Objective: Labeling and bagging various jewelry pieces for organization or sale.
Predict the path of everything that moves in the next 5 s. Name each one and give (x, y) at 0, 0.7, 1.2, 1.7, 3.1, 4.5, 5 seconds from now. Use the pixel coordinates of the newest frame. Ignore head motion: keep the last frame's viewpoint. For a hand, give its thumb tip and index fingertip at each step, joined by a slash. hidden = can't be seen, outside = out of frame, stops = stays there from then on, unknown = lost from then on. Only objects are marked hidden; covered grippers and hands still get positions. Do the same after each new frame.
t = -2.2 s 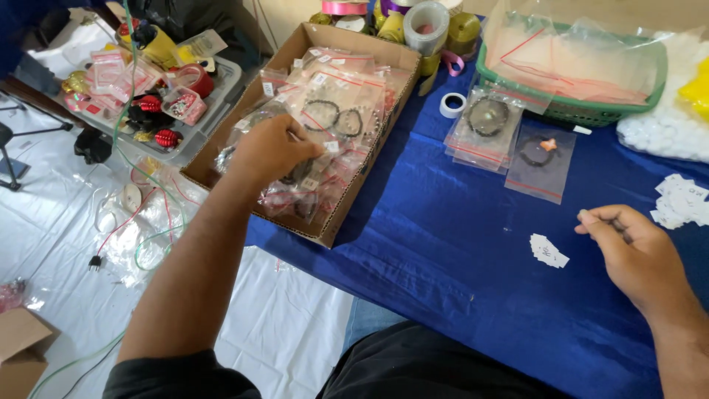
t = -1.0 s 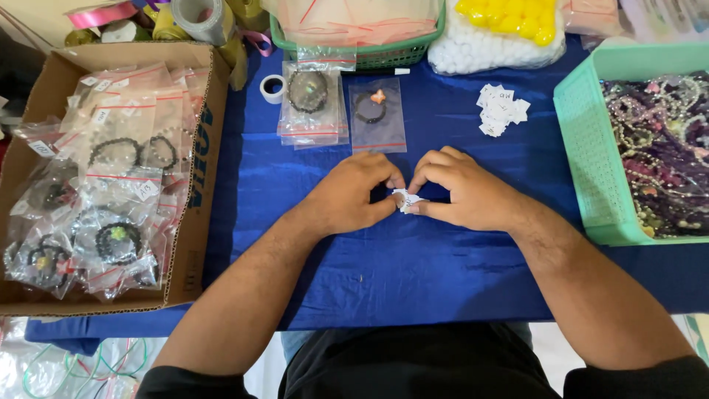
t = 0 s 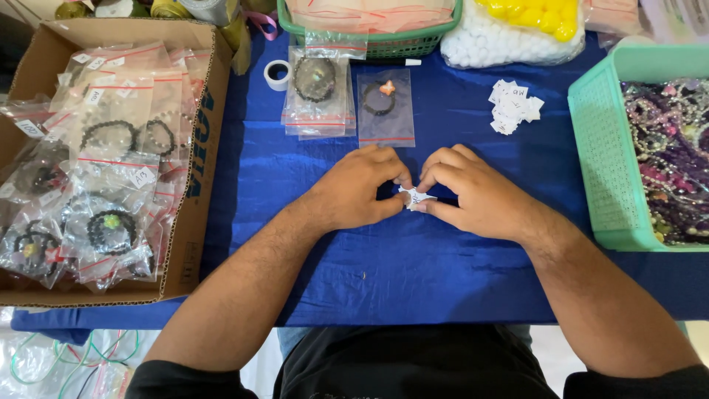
bagged black bracelet with orange charm: (385, 106) (385, 106) (385, 106) (385, 106) (404, 186) (409, 178) (415, 172)
small white handwritten label: hidden hidden hidden (428, 178) (430, 166) (437, 160) (447, 157)
left hand: (404, 203)/(404, 187) (404, 202)/(404, 185) (402, 202)/(407, 190) (399, 194)/(404, 179) (413, 160)/(419, 155) (415, 177)/(423, 158) (416, 180)/(422, 164)
right hand: (420, 211)/(424, 193) (421, 200)/(425, 194) (422, 196)/(425, 193) (431, 175)/(431, 171) (445, 163)/(441, 157) (450, 154)/(454, 134) (441, 162)/(435, 160)

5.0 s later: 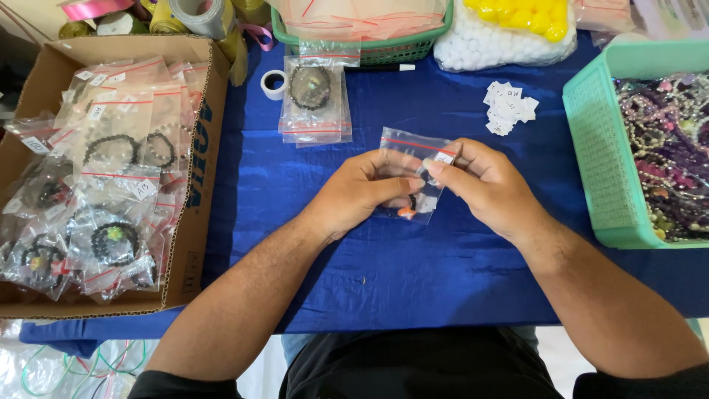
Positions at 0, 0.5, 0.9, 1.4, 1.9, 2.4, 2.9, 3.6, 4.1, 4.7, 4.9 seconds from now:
bagged black bracelet with orange charm: (412, 175) (413, 178) (415, 172) (327, 127) (104, 182) (89, 165) (102, 174) (124, 187) stops
small white handwritten label: (443, 160) (439, 165) (446, 159) (360, 97) hidden hidden hidden (157, 168) stops
left hand: (413, 183)/(419, 167) (411, 179)/(418, 170) (413, 182)/(418, 167) (318, 140)/(326, 118) (118, 168)/(113, 150) (112, 182)/(66, 155) (195, 127)/(160, 80) (397, 182)/(401, 173) (399, 202)/(408, 185) (406, 210)/(411, 194) (404, 209)/(411, 192)
right hand: (437, 165)/(432, 163) (448, 152)/(442, 169) (454, 141)/(445, 163) (482, 124)/(457, 151) (469, 132)/(454, 155) (457, 140)/(448, 161) (437, 167)/(436, 167) (428, 210)/(421, 192) (424, 209)/(423, 196) (429, 202)/(427, 193) (430, 201)/(428, 192)

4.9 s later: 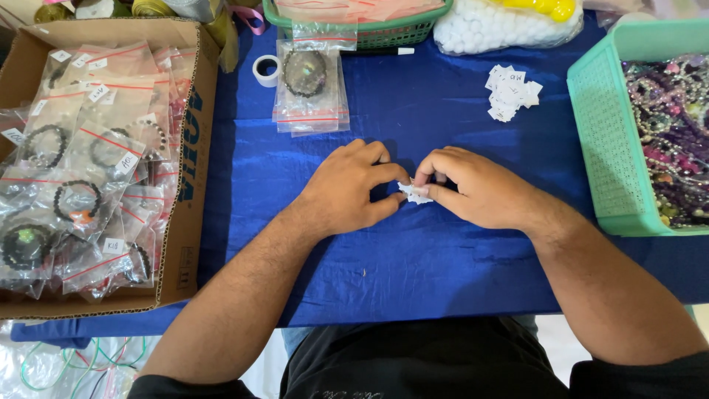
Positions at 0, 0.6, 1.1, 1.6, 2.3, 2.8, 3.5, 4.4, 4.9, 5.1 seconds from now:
left hand: (397, 203)/(404, 185) (402, 217)/(409, 201) (402, 214)/(412, 195) (403, 212)/(411, 195) (405, 197)/(403, 186) (406, 182)/(407, 180) (404, 180)/(406, 185) (409, 194)/(412, 180) (408, 194)/(405, 183) (408, 194)/(403, 183)
right hand: (424, 194)/(422, 184) (427, 187)/(425, 179) (428, 186)/(426, 179) (425, 186)/(428, 181) (430, 178)/(428, 177) (426, 179)/(422, 163) (425, 178)/(423, 174) (432, 173)/(424, 182) (427, 175)/(420, 184) (430, 171)/(424, 179)

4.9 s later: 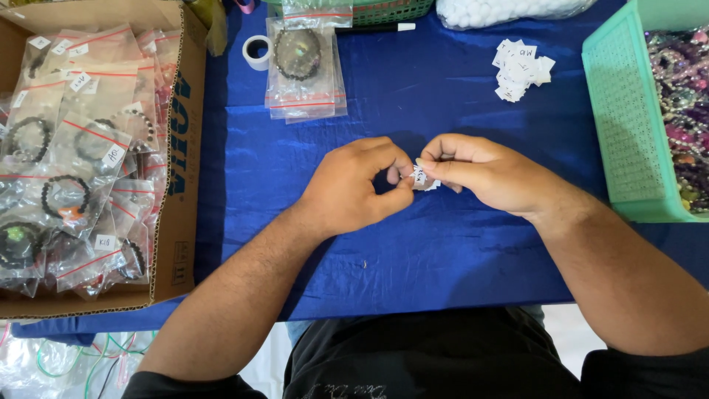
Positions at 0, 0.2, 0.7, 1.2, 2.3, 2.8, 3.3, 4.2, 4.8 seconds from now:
bagged plain black bead bracelet: (300, 64) (300, 64) (300, 64) (300, 64) (310, 68) (407, 155) (421, 178) (429, 191) (426, 189)
small white handwritten label: (420, 174) (424, 172) (417, 122) (411, 137) (419, 157) (427, 171) (425, 168) (425, 158) (425, 156)
left hand: (407, 188)/(403, 175) (406, 188)/(401, 176) (409, 178)/(407, 172) (336, 106)/(320, 75) (325, 88)/(314, 87) (388, 151)/(394, 120) (404, 155)/(420, 168) (414, 170)/(422, 167) (413, 167)/(420, 168)
right hand: (427, 166)/(420, 175) (430, 163)/(424, 171) (428, 165)/(429, 122) (418, 174)/(420, 138) (424, 167)/(434, 160) (439, 176)/(441, 172) (439, 177)/(441, 166) (439, 160)/(437, 156) (441, 154)/(446, 133)

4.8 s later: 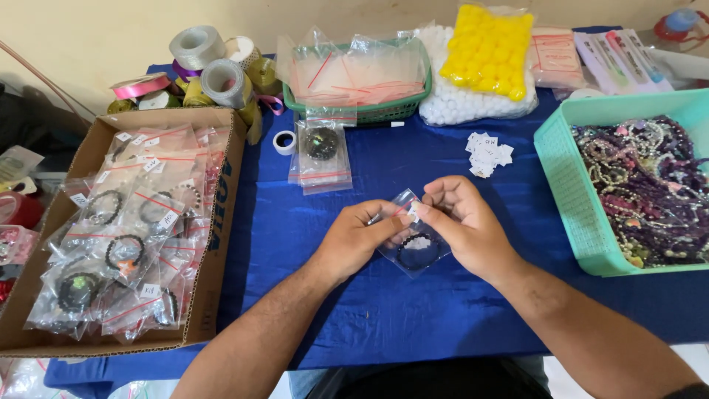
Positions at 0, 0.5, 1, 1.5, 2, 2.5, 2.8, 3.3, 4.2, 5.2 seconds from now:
bagged plain black bead bracelet: (413, 236) (414, 238) (410, 226) (155, 173) (173, 184) stops
clump of white sticker labels: (417, 243) (417, 243) (417, 243) (417, 243) (417, 243) (403, 242) (409, 239) (411, 238) (411, 213) (405, 219)
small white handwritten label: (413, 212) (412, 213) (419, 196) (179, 139) (190, 157) stops
left hand: (402, 219)/(409, 221) (405, 224)/(409, 223) (394, 215)/(400, 204) (145, 145)/(133, 129) (199, 188)/(163, 146) (285, 94)/(247, 42) (397, 207)/(398, 193) (404, 245)/(401, 227) (402, 221)/(410, 216) (393, 213)/(401, 223)
right hand: (424, 208)/(427, 193) (421, 210)/(419, 215) (438, 196)/(434, 197) (439, 192)/(442, 191) (431, 197)/(434, 198) (410, 247)/(405, 232) (413, 252)/(408, 235) (416, 243)/(409, 226) (421, 221)/(420, 203) (410, 232)/(413, 213)

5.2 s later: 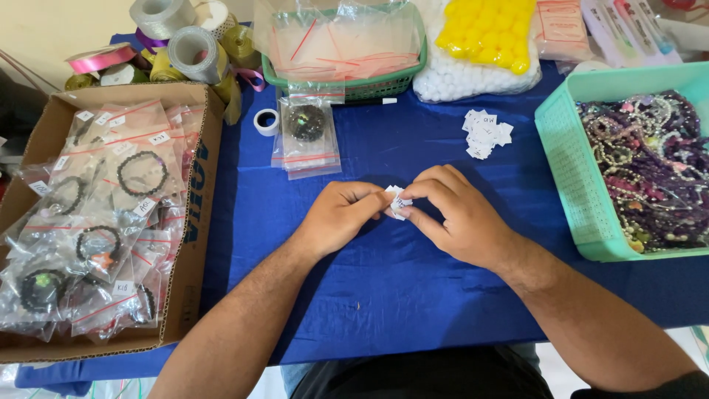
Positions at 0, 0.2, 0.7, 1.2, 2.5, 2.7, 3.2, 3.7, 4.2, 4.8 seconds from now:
left hand: (385, 197)/(393, 206) (387, 198)/(392, 210) (387, 201)/(393, 208) (382, 204)/(392, 210) (389, 213)/(395, 215) (388, 212)/(395, 216) (390, 208)/(393, 214) (394, 203)/(392, 216) (390, 205)/(389, 211) (385, 198)/(388, 213)
right hand: (403, 217)/(406, 198) (404, 218)/(406, 203) (401, 221)/(406, 204) (404, 221)/(403, 206) (403, 228)/(402, 215) (404, 229)/(405, 217) (403, 232)/(402, 219) (408, 229)/(399, 219) (404, 226)/(405, 213) (406, 221)/(393, 198)

